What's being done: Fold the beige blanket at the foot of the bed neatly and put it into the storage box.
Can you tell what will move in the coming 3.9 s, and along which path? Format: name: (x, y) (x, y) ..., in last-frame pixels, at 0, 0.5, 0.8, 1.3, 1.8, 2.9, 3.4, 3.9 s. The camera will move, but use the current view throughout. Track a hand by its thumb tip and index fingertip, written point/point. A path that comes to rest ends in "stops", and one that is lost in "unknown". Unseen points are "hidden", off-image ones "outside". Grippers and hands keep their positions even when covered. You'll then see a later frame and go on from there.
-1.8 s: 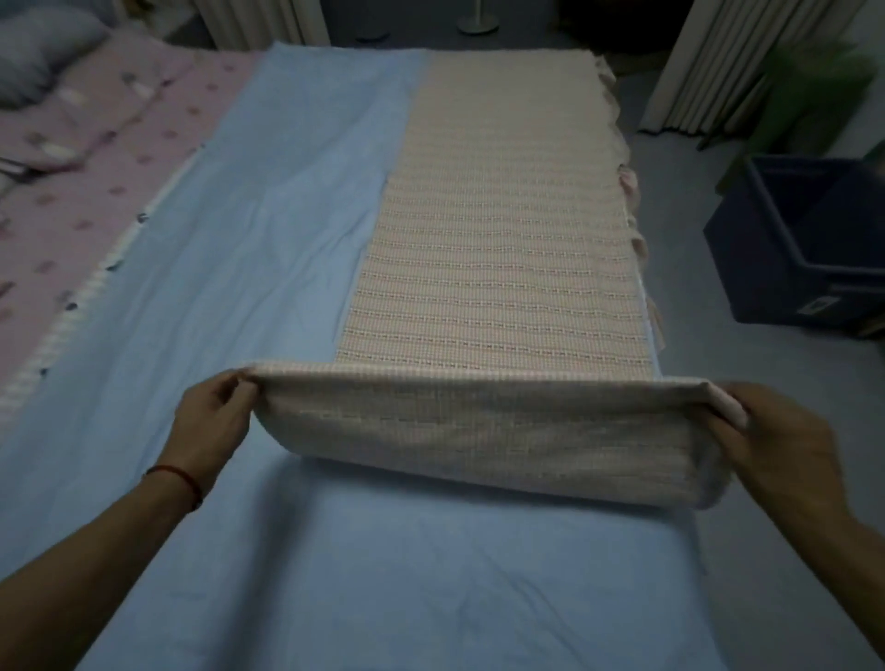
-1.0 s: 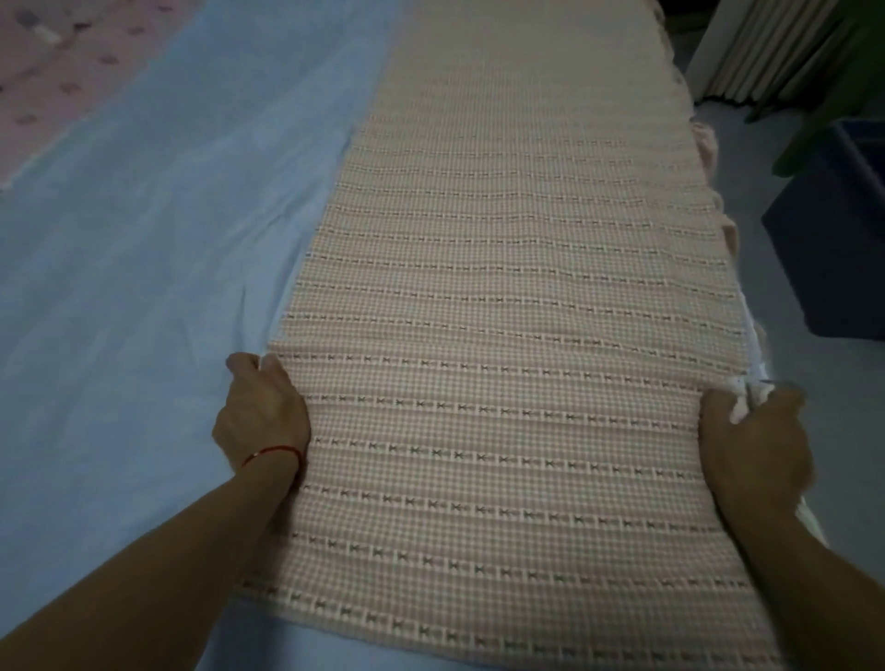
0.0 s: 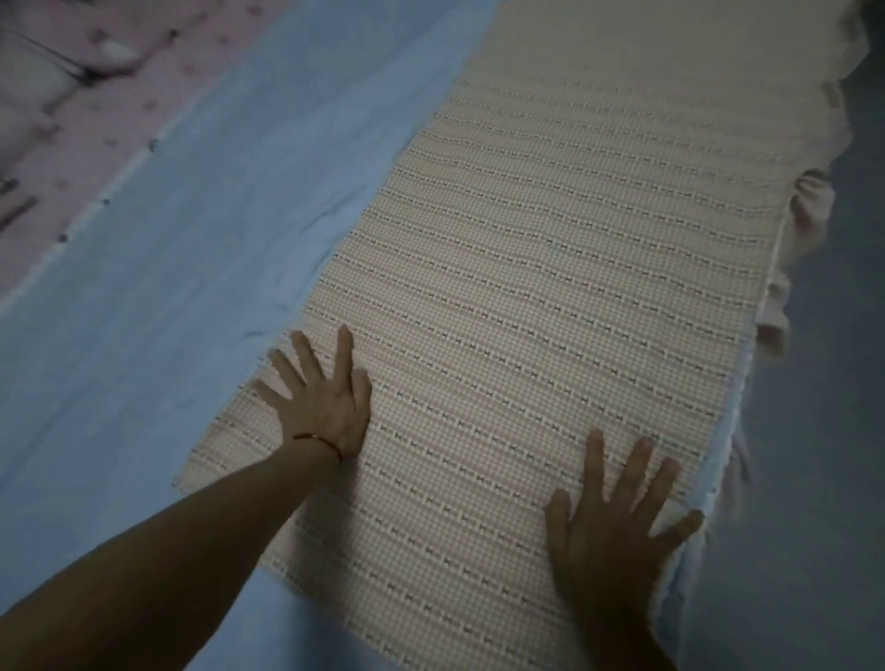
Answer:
beige patterned blanket: (567, 277) (524, 290) (490, 300) (499, 310) (528, 324) (606, 130) (618, 147) (606, 164)
left hand: (356, 370)/(333, 331) (468, 421)/(428, 379) (463, 417)/(422, 378) (463, 419)/(423, 380) (358, 601)/(363, 624) (550, 311)/(515, 302) (581, 383)/(553, 404) (662, 413)/(611, 437)
right hand: (564, 498)/(603, 449) (513, 455)/(493, 397) (505, 448)/(487, 396) (514, 455)/(486, 397) (516, 473)/(484, 404) (621, 249)/(615, 260) (633, 266)/(639, 271) (572, 283)/(529, 254)

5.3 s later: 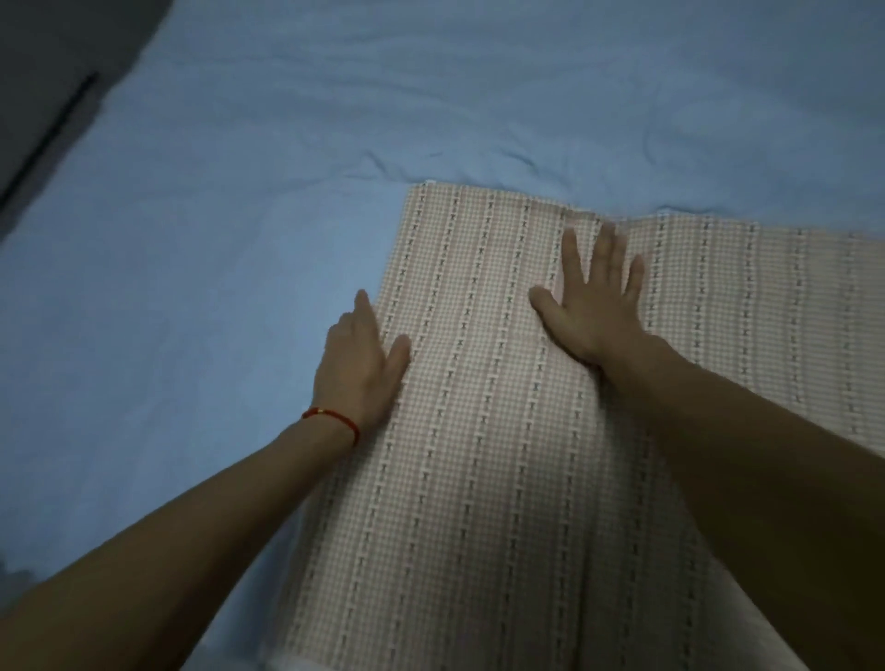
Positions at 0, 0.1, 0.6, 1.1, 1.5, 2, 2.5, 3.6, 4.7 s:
beige patterned blanket: (608, 422) (659, 398) (797, 518) outside outside outside outside outside outside
left hand: (404, 334)/(368, 306) (390, 358)/(364, 365) (417, 353)/(384, 383) outside (761, 544)/(748, 495) (753, 435)/(745, 369) (740, 390)/(734, 328) (810, 488)/(778, 431) outside
right hand: (535, 288)/(574, 237) (528, 342)/(554, 287) (592, 524)/(549, 454) outside/(836, 568) outside outside (798, 376)/(842, 322) outside outside

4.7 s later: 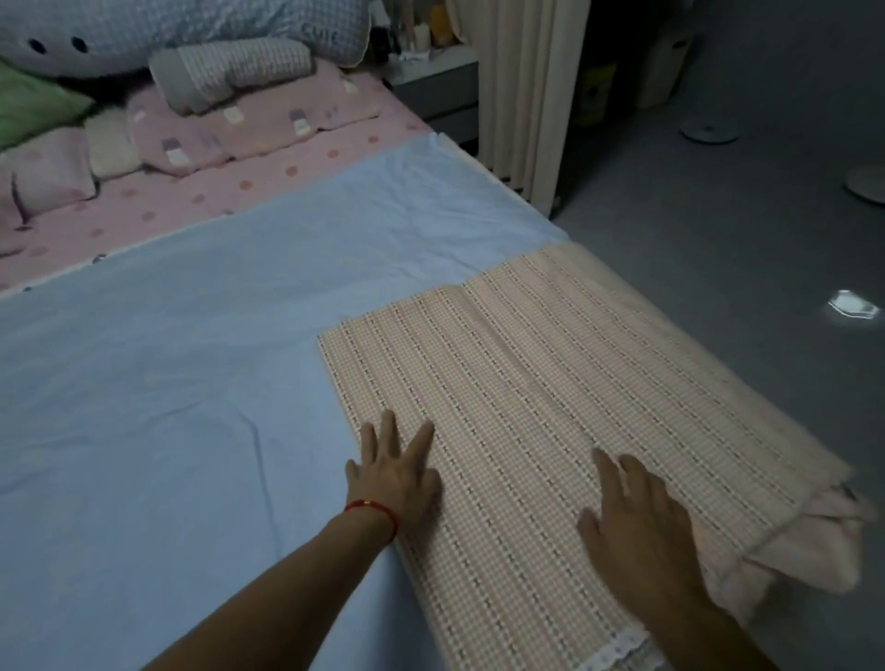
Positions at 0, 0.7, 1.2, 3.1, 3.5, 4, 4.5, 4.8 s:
beige patterned blanket: (567, 436) (550, 425) (550, 389) outside outside (127, 146) (217, 439) (232, 566)
left hand: (433, 466)/(427, 418) (332, 423)/(389, 369) (346, 355)/(382, 348) unknown
right hand: (583, 513)/(603, 457) (403, 598)/(437, 555) (488, 592)/(505, 655) outside outside (371, 111)/(355, 103) (505, 494)/(517, 529) (605, 656)/(557, 651)

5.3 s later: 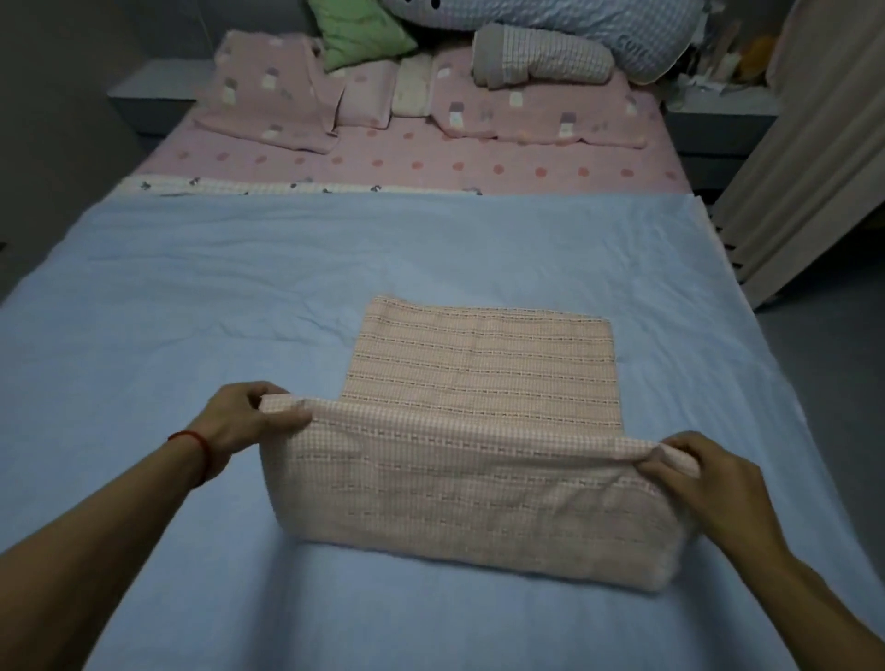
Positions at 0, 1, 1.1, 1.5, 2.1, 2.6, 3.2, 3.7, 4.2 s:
beige patterned blanket: (477, 436) (476, 427) (475, 434) (473, 436) (478, 459) (481, 417) (491, 417) (491, 412) (410, 369)
left hand: (310, 424)/(296, 416) (333, 447)/(328, 476) (334, 462)/(329, 489) (308, 477)/(301, 476) (286, 443)/(289, 448) (413, 372)/(407, 347) (500, 379)/(502, 350) (505, 405)/(504, 376) (404, 405)/(418, 403)
right hand: (641, 471)/(660, 470) (613, 501)/(623, 511) (604, 511)/(617, 521) (622, 534)/(644, 546) (710, 525)/(714, 513) (574, 396)/(601, 380) (606, 415)/(642, 439) (617, 408)/(618, 415) (413, 360)/(430, 352)

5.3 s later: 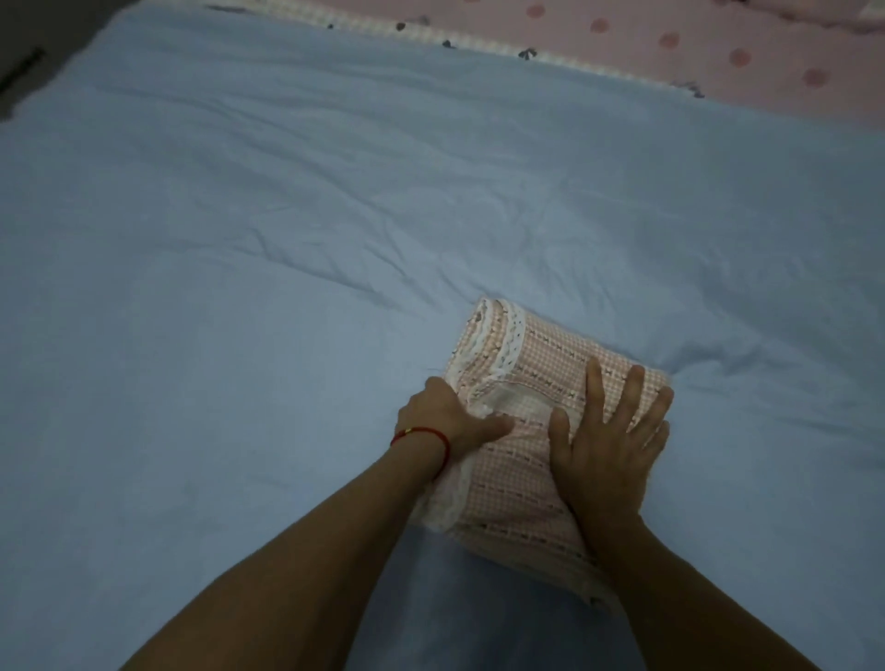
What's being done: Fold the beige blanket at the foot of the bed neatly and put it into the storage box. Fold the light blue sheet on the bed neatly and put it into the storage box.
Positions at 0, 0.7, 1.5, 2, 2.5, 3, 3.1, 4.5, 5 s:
beige patterned blanket: (536, 443) hidden hidden hidden outside outside outside hidden hidden

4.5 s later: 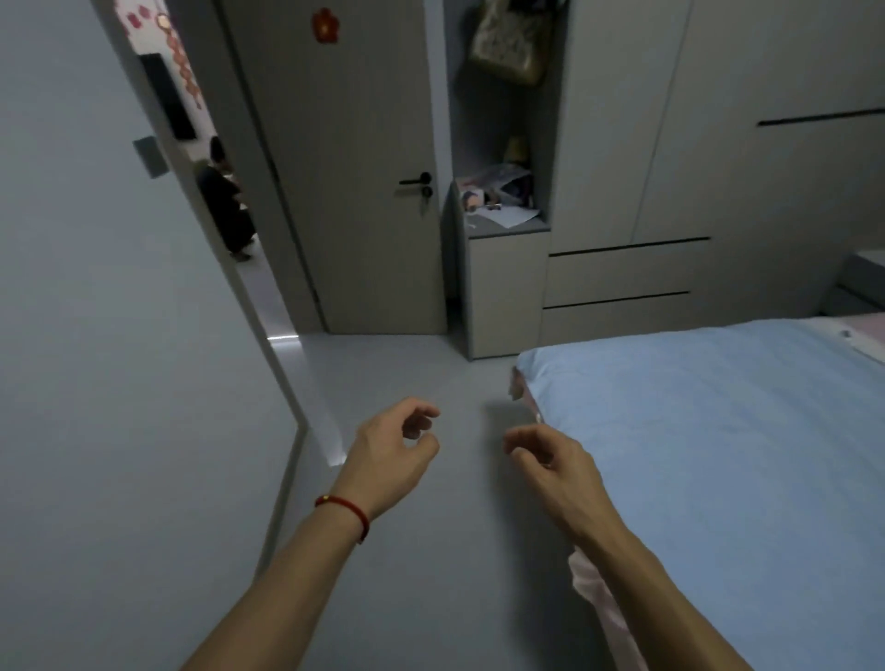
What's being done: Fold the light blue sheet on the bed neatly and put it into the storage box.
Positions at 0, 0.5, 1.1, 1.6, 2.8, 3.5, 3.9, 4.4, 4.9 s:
light blue sheet: (761, 477) (761, 477) (761, 477) (761, 477) (802, 423) (766, 362) (749, 336) (680, 337) (671, 300)
left hand: (432, 435)/(441, 416) (512, 304)/(520, 295) (561, 231)/(569, 228) (613, 206)/(622, 206) (792, 321)/(802, 323) (761, 291)/(766, 299) (674, 280)/(676, 290) (590, 299)/(593, 314) (605, 299)/(605, 303)
right hand: (517, 451)/(503, 441) (558, 320)/(552, 316) (576, 251)/(572, 247) (628, 224)/(627, 222) (731, 348)/(752, 358) (749, 298)/(747, 310) (669, 275)/(668, 279) (570, 302)/(571, 303) (577, 305)/(583, 307)

